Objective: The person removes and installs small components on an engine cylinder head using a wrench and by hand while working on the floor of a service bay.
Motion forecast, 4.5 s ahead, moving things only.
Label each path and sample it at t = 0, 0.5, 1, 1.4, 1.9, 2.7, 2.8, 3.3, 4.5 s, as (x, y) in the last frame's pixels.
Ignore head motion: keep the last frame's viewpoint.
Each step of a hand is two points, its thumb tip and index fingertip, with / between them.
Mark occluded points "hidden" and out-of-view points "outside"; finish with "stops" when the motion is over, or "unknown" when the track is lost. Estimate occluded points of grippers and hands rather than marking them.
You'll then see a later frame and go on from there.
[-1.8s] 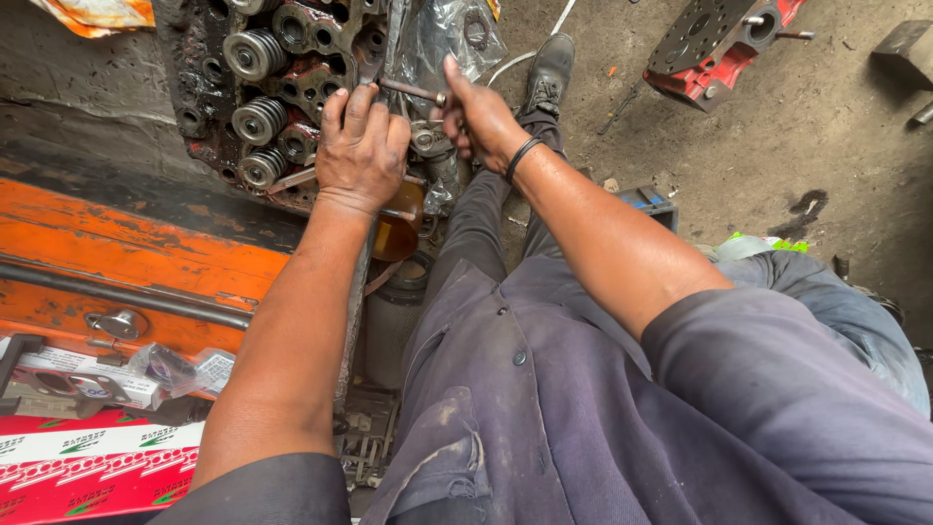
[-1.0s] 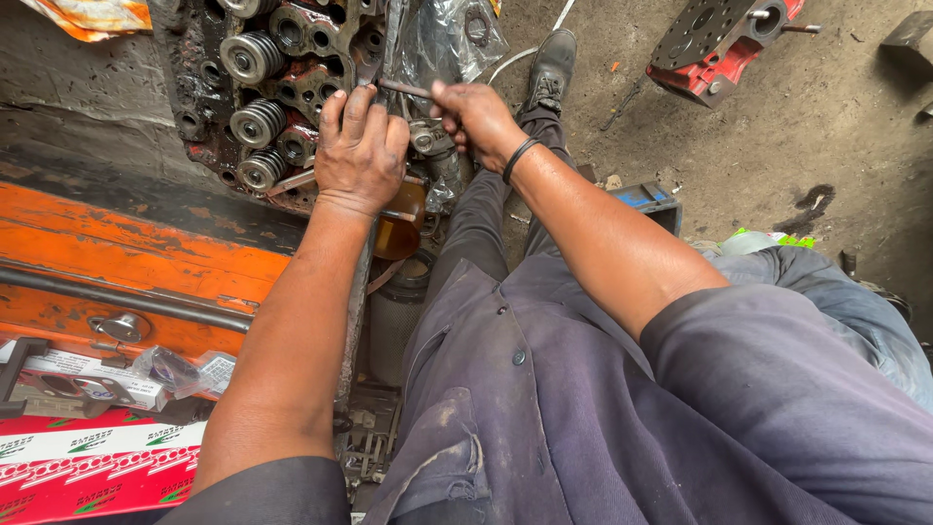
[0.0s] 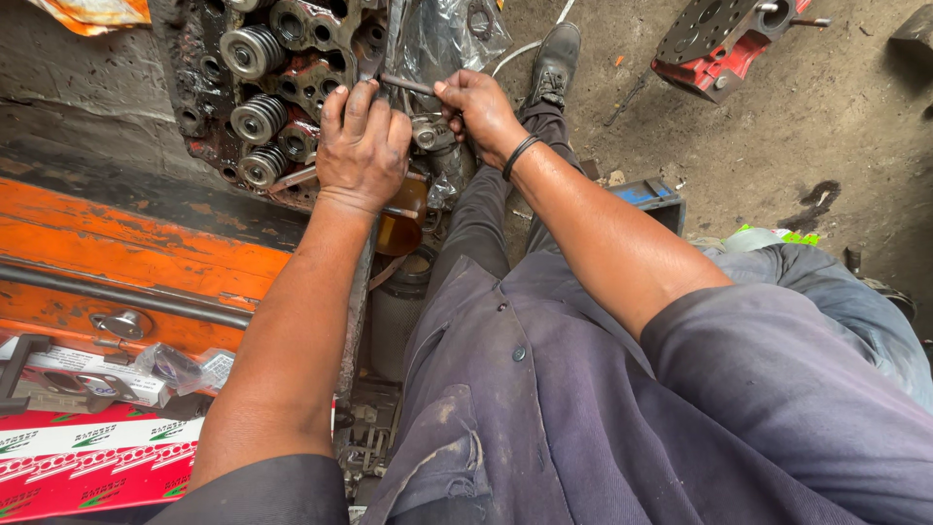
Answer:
right hand: (438, 83)/(449, 99) (440, 78)/(445, 100) (444, 76)/(445, 103) (444, 73)/(444, 106) (439, 76)/(440, 108) (428, 82)/(428, 110) (422, 82)/(424, 106) (418, 87)/(426, 96) (422, 97)/(424, 109)

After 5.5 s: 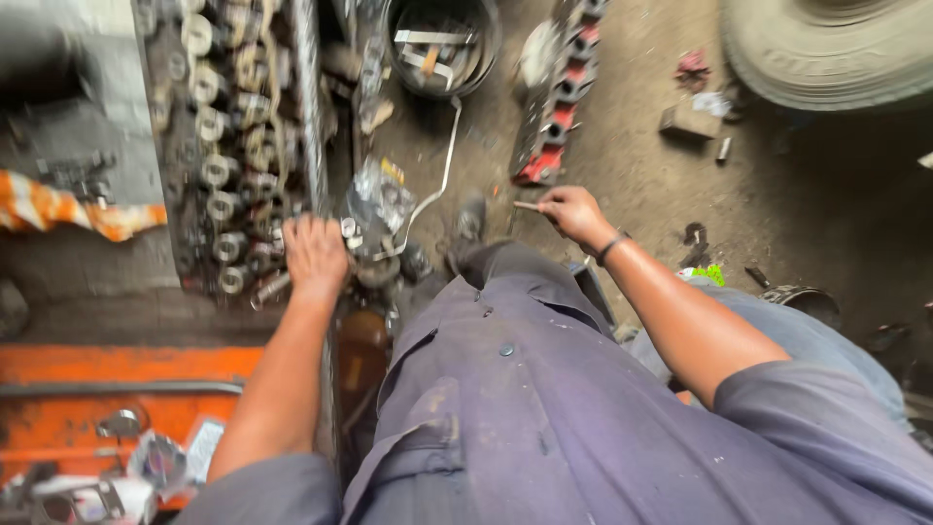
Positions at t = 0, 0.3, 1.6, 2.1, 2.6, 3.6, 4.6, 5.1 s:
threaded metal stud: (531, 206) (579, 221) outside outside outside (783, 42) outside (648, 16)
offset ring wrench: (311, 262) (367, 268) outside outside outside (794, 75) (668, 21) (652, 38)
open-end wrench: hidden hidden outside outside outside (793, 54) (665, 2) (655, 22)
small hex nut: hidden hidden hidden outside outside hidden hidden (642, 11)
left hand: (334, 234)/(333, 234) (378, 264)/(378, 259) outside outside outside (789, 77)/(772, 67) (672, 2)/(660, 8) (672, 3)/(658, 6)
right hand: (541, 206)/(538, 211) (589, 226)/(589, 224) outside outside outside (783, 26)/(786, 21) outside (656, 12)/(645, 10)

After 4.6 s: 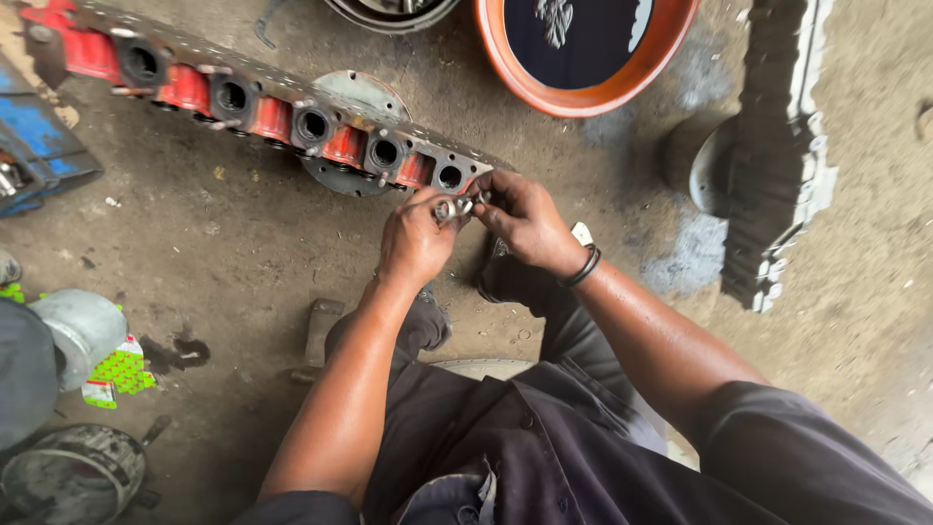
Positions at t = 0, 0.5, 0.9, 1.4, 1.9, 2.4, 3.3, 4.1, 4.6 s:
threaded metal stud: (475, 200) (451, 190) (451, 216) (474, 213) (457, 195) (467, 211) (481, 224) (485, 240) (482, 246)
offset ring wrench: (443, 213) (425, 191) (429, 202) (433, 209) (421, 218) (423, 232) (434, 244) (431, 249) (427, 250)
open-end wrench: (462, 207) (441, 193) (447, 206) (451, 213) (434, 209) (437, 222) (453, 229) (453, 241) (448, 241)
small hex nut: hidden (460, 188) (466, 200) (473, 215) (459, 180) (472, 200) (477, 232) (494, 236) (492, 246)
small hex nut: hidden hidden hidden hidden hidden hidden hidden (516, 239) (494, 265)
left hand: (461, 215)/(457, 202) (458, 211)/(457, 195) (462, 233)/(462, 215) (472, 232)/(475, 221) (460, 211)/(466, 208) (460, 225)/(470, 223) (473, 238)/(482, 235) (470, 249)/(478, 242) (466, 253)/(477, 249)
right hand: (477, 207)/(472, 197) (456, 206)/(460, 190) (454, 225)/(461, 213) (472, 226)/(475, 214) (490, 231)/(462, 202) (496, 254)/(478, 202) (494, 256)/(460, 227) (513, 245)/(514, 231) (497, 269)/(495, 256)

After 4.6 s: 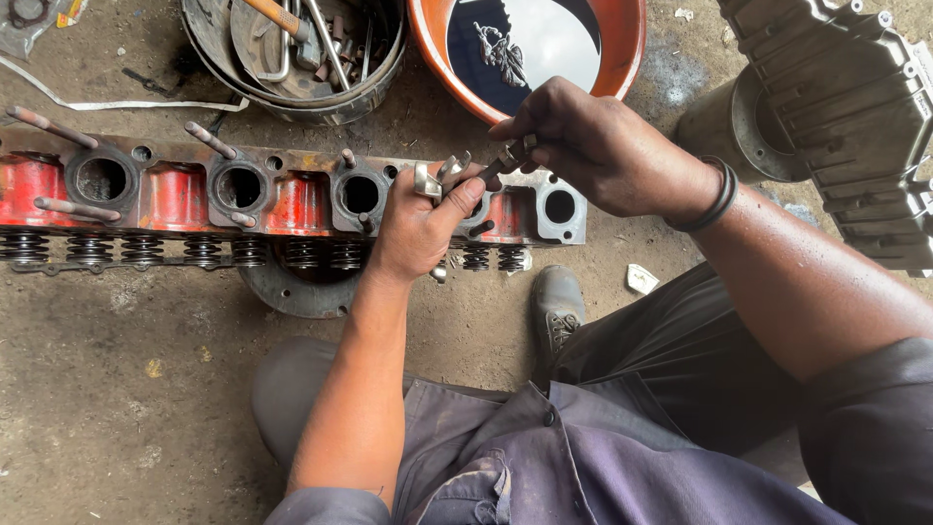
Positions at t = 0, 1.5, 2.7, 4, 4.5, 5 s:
threaded metal stud: (496, 166) (483, 155) stops
offset ring wrench: (430, 211) (432, 194) (424, 199) (430, 198) (441, 193) (442, 197)
small hex nut: (509, 159) (500, 142) (496, 146) (490, 146) (491, 141) (494, 149)
small hex nut: (528, 144) (513, 128) (508, 135) (500, 140) (500, 133) (503, 143)
left hand: (480, 183)/(492, 179) (478, 168)/(482, 162) (475, 173)/(478, 169) (470, 173)/(466, 166) stops
right hand: (534, 151)/(524, 124) (510, 147)/(501, 111) (512, 146)/(516, 136) (504, 149)/(515, 140) (503, 122)/(520, 140) (505, 147)/(509, 132)

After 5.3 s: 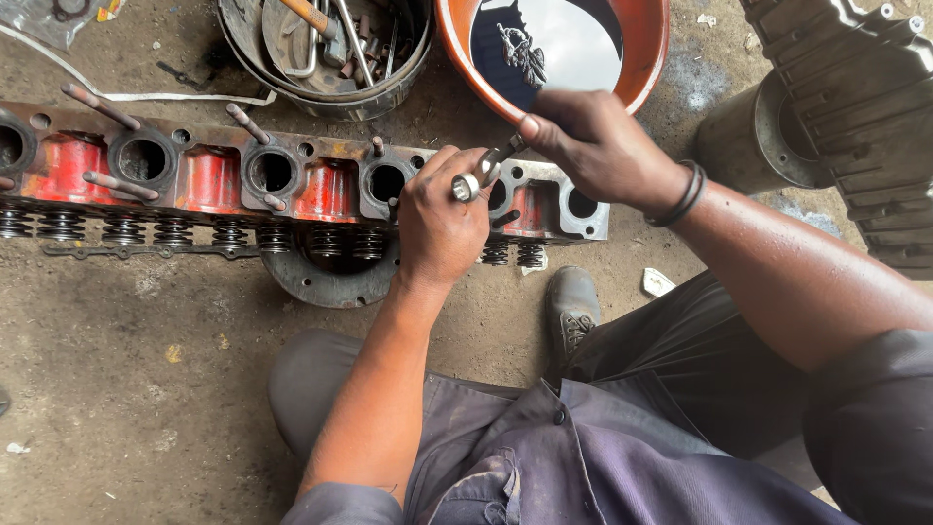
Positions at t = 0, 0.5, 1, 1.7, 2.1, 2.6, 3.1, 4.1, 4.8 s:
threaded metal stud: (497, 157) (491, 158) (410, 121) (357, 139) (513, 202) (510, 111) (464, 137) (435, 153) (410, 148)
offset ring wrench: (464, 193) (465, 192) (434, 214) (476, 204) (555, 80) (604, 71) (551, 97) (496, 125) (554, 122)
open-end wrench: (484, 169) (484, 175) (417, 188) (378, 195) (482, 210) (478, 197) (483, 200) (474, 209) (447, 211)
small hex nut: (516, 143) (464, 122) (399, 97) (333, 116) (521, 169) (543, 112) (492, 148) (473, 172) (446, 171)
small hex nut: (525, 137) (468, 114) (394, 84) (324, 106) (527, 158) (554, 111) (504, 149) (483, 175) (456, 174)
left hand: (485, 170)/(488, 159) (490, 167)/(493, 165) (410, 143)/(438, 138) (358, 152)/(380, 144) (497, 198)/(513, 215) (493, 181)/(506, 159) (489, 169)/(498, 137) (453, 156)/(487, 159) (421, 151)/(459, 160)
right hand: (523, 131)/(531, 136) (533, 104)/(537, 129) (487, 260)/(505, 217) (516, 233)/(517, 218) (538, 137)/(525, 140) (558, 107)/(566, 103) (520, 147)/(519, 144) (488, 183)/(493, 163) (573, 130)/(612, 85)

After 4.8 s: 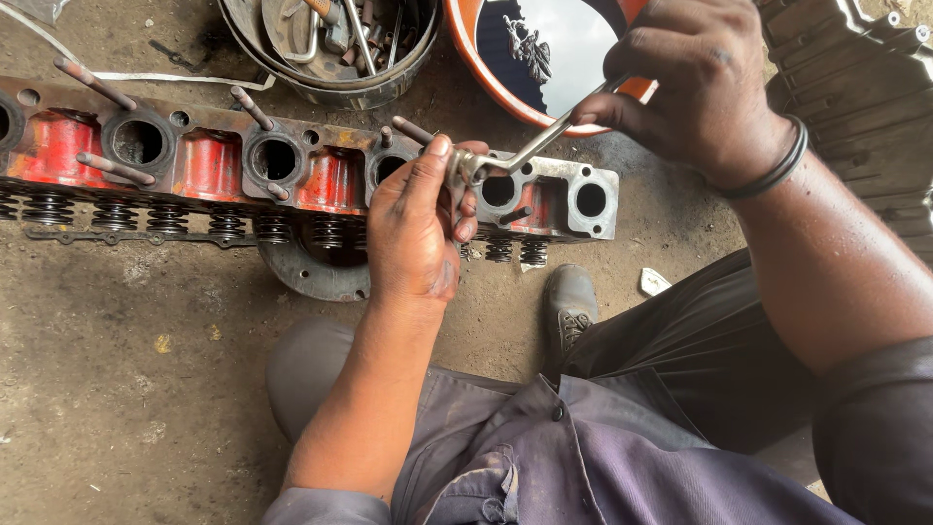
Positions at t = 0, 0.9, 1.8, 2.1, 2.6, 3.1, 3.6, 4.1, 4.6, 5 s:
threaded metal stud: (423, 139) (412, 145) (404, 139) (398, 149) (454, 152) (448, 164) (514, 146) (501, 152) (509, 148) (509, 148)
offset ring wrench: (569, 120) (568, 137) (563, 146) (592, 125) (488, 145) (484, 166) (408, 186) (444, 208) (462, 204) (466, 205)
open-end wrench: (456, 204) (450, 221) (455, 220) (457, 224) (497, 228) (490, 228) (429, 255) hidden hidden hidden
small hex nut: (458, 163) (441, 175) (440, 181) (429, 181) (498, 183) hidden hidden hidden hidden hidden
small hex nut: (468, 168) (450, 183) (449, 187) (439, 187) (509, 190) hidden hidden hidden hidden hidden
left hand: (434, 142)/(471, 153) (417, 132)/(458, 165) (420, 153)/(449, 171) (409, 146)/(447, 167) (456, 151)/(514, 143) (477, 157)/(511, 181) (396, 162)/(432, 161) (477, 198)/(491, 186) (493, 208)/(484, 150) (499, 204)/(495, 152)
right hand: (588, 128)/(629, 86) (544, 151)/(610, 124) (522, 182)/(588, 152) (561, 165)/(618, 123) (526, 197)/(508, 120) (517, 187)/(506, 151) (539, 144)/(528, 119) (518, 150)/(510, 124) (509, 159)/(525, 139) (508, 160)/(513, 136)

